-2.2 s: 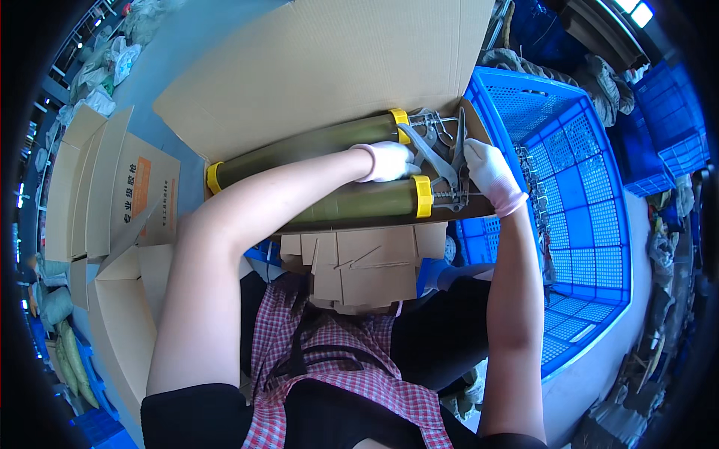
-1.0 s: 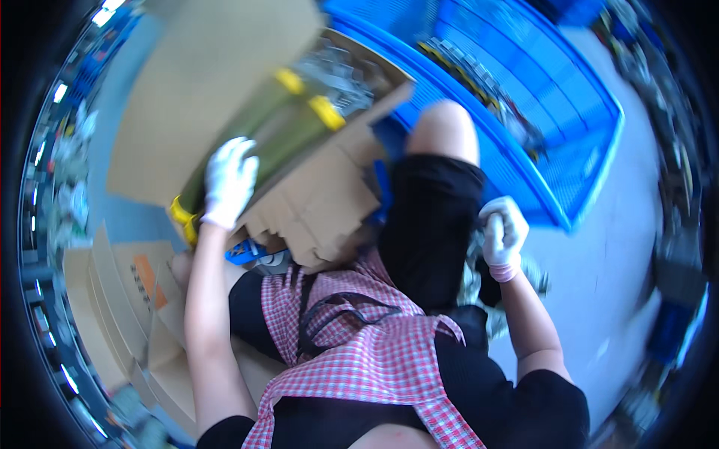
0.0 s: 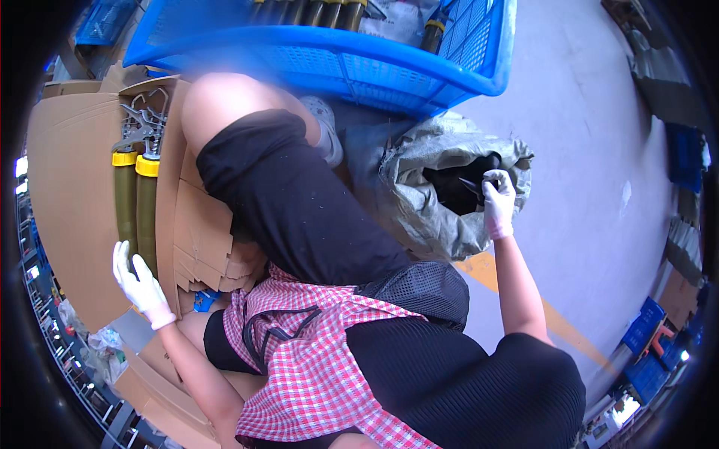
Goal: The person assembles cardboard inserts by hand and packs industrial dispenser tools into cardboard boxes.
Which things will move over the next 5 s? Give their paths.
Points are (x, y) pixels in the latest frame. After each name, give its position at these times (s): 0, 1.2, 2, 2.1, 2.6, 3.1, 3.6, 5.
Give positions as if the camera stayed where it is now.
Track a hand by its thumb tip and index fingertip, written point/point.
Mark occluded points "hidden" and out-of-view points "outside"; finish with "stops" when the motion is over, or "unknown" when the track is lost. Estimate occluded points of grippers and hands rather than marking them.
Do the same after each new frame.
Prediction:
long cardboard box with lid: (112, 202) (96, 273) (123, 254) (125, 259) (139, 245) (133, 244) (151, 304) (267, 417)
black plastic nozzles: (483, 185) (121, 266) hidden hidden hidden hidden hidden hidden
left hand: (135, 255)/(126, 241) (126, 283)/(121, 273) (152, 311)/(138, 308) (163, 326)/(145, 317) (168, 315)/(151, 311) (160, 272)/(137, 271) (93, 265)/(93, 231) (293, 407)/(278, 416)
right hand: (484, 184)/(485, 180) (110, 264)/(106, 261) (146, 62)/(154, 48) (150, 94)/(157, 59) (207, 67)/(187, 57) (186, 188)/(160, 193) (136, 226)/(125, 249) (274, 390)/(274, 401)

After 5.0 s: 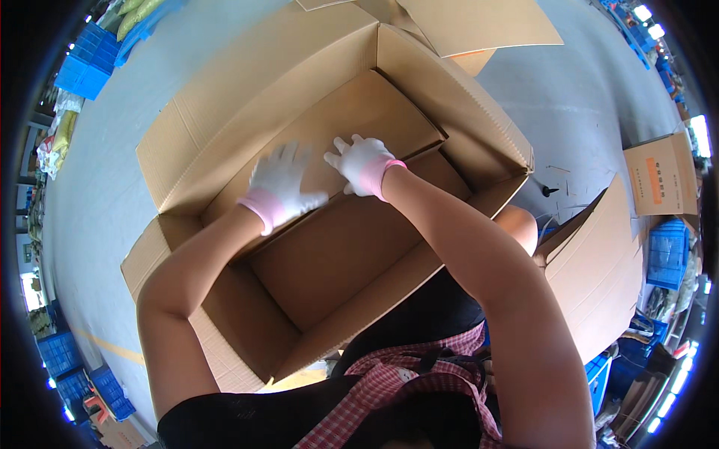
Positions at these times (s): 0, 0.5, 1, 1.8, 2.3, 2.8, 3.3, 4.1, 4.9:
long cardboard box with lid: (326, 140) (356, 137) (343, 171) stops
long cardboard box with lid: (595, 275) (592, 313) (618, 307) (587, 307) (577, 338) (561, 353) (576, 360) (576, 329) (579, 337)
left hand: (312, 196)/(309, 144) (294, 213)/(297, 154) (602, 300)/(600, 300) (524, 349)/(549, 355) (541, 328)/(546, 323) (507, 343)/(527, 345) (507, 363)/(550, 357) (606, 180)/(630, 177) (544, 312)/(549, 301)
right hand: (353, 189)/(333, 156) (544, 272)/(574, 260) (576, 318)/(593, 295) (531, 335)/(538, 322) (543, 356)/(548, 359) (501, 383)/(528, 370) (530, 386)/(552, 388) (600, 384)/(615, 391) (544, 376)/(559, 365)

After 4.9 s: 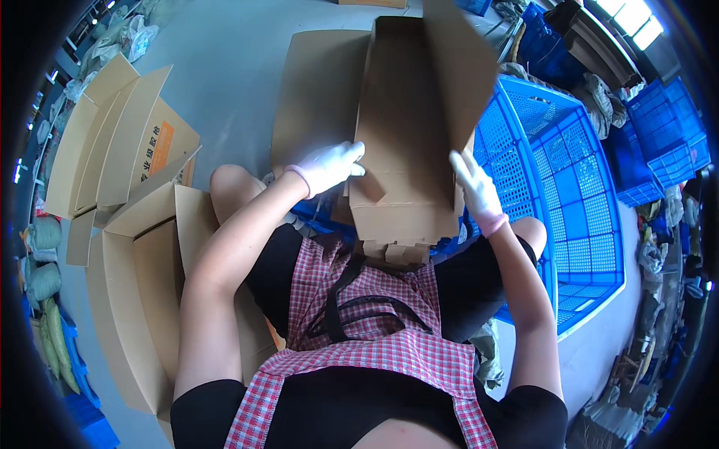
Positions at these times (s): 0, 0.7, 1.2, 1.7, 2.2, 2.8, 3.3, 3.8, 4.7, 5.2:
long cardboard box with lid: (413, 123) (417, 124) (421, 117) (427, 125) (425, 110) (370, 104) (485, 94) (407, 97) (410, 100) (399, 97)
olive caulking gun with yellow caps: hidden hidden hidden hidden (572, 212) (514, 239) (541, 155) (391, 123) (374, 105) (374, 105)
olive caulking gun with yellow caps: hidden hidden hidden hidden (537, 204) (537, 204) hidden hidden (500, 230) (584, 178)
left hand: (358, 166)/(352, 157) (342, 215)/(345, 189) (407, 199)/(415, 161) (353, 212)/(344, 205) (463, 179)/(443, 193) (359, 179)/(354, 173) (495, 151)/(512, 96) (387, 140)/(390, 104) (402, 190)/(400, 173) (393, 165)/(403, 143)
right hand: (461, 176)/(448, 155) (444, 202)/(444, 188) (441, 176)/(451, 161) (439, 179)/(458, 164) (531, 152)/(519, 143) (508, 233)/(505, 237) (525, 175)/(523, 161) (401, 186)/(402, 186) (498, 226)/(503, 235) (597, 184)/(572, 171)

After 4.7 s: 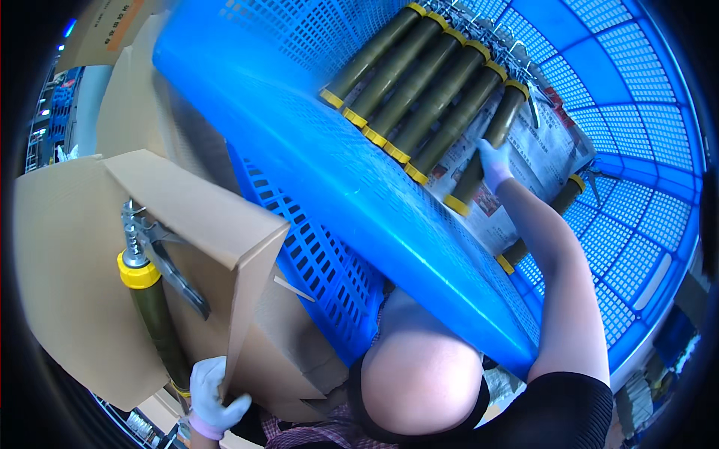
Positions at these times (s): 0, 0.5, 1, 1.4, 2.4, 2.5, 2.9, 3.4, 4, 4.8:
long cardboard box with lid: (157, 264) (147, 298) (147, 298) (146, 295) (153, 295) (155, 292) (162, 273) (162, 273) (144, 280) (149, 293)
olive caulking gun with yellow caps: (490, 144) hidden (183, 359) (211, 324) (228, 308) (234, 310) (233, 298) (227, 305) (194, 311) (194, 311)
left hand: (244, 393)/(232, 362) (213, 397)/(195, 373) (203, 402)/(198, 336) (216, 376)/(223, 319) (240, 346)/(232, 303) (221, 311)/(233, 304) (234, 257)/(243, 249) (195, 303)/(199, 284) (177, 319)/(163, 301) (257, 424)/(243, 422)

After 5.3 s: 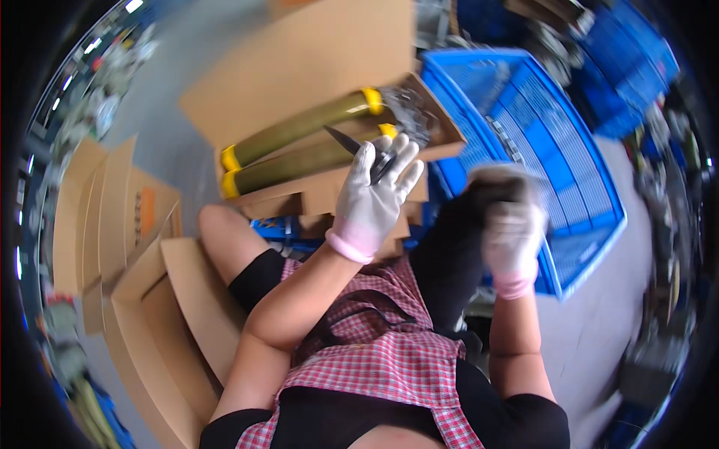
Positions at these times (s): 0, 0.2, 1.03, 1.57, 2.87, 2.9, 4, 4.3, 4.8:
long cardboard box with lid: (315, 118) (315, 118) (329, 144) (326, 144) (332, 126) (327, 127) (199, 364) (220, 356) (235, 354)
black plastic nozzles: (365, 155) (343, 152) hidden hidden hidden hidden hidden hidden hidden
left hand: (370, 152)/(397, 152) (340, 149)/(355, 139) (272, 205)/(275, 179) (233, 204)/(227, 170) (338, 156)/(315, 136) (323, 155)/(288, 135) unknown
right hand: (488, 201)/(489, 188) (360, 149)/(375, 134) (459, 123)/(458, 103) (458, 145)/(447, 116) (370, 92)/(362, 77) (367, 91)/(358, 79) (227, 389)/(175, 359) (229, 385)/(189, 356) (231, 368)/(223, 357)

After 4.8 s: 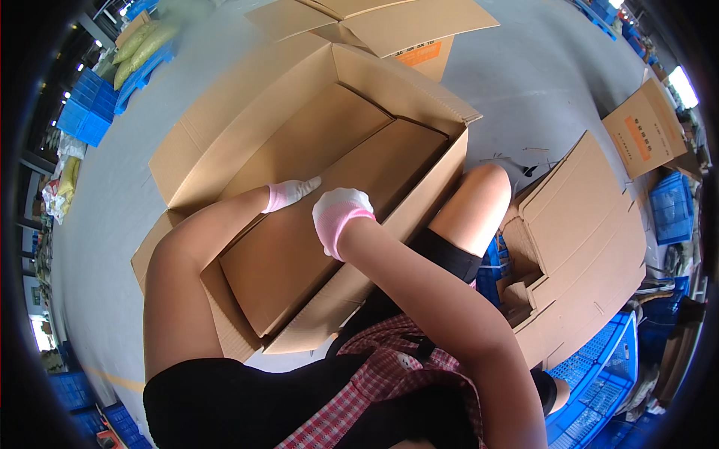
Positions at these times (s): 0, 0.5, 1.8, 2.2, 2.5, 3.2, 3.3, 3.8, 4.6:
long cardboard box with lid: (331, 224) (328, 224) hidden hidden hidden hidden hidden (393, 195) (393, 195)
long cardboard box with lid: (584, 247) (584, 247) (598, 262) (578, 253) (582, 274) (584, 296) (582, 297) (591, 297) (591, 269)
left hand: (319, 177)/(318, 182) (319, 199)/(318, 182) (547, 145)/(555, 155) (533, 255)/(536, 246) (519, 274)/(540, 276) (539, 300)/(556, 293) (535, 304)/(552, 302) (528, 317)/(554, 303) (555, 222)/(576, 214)
right hand: (333, 246)/(341, 230) (396, 195)/(407, 178) (583, 281)/(597, 277) (567, 300)/(582, 299) (542, 311)/(566, 294) (554, 354)/(574, 339) (544, 361)/(570, 338) (550, 344)/(573, 336) (584, 314)/(583, 305)

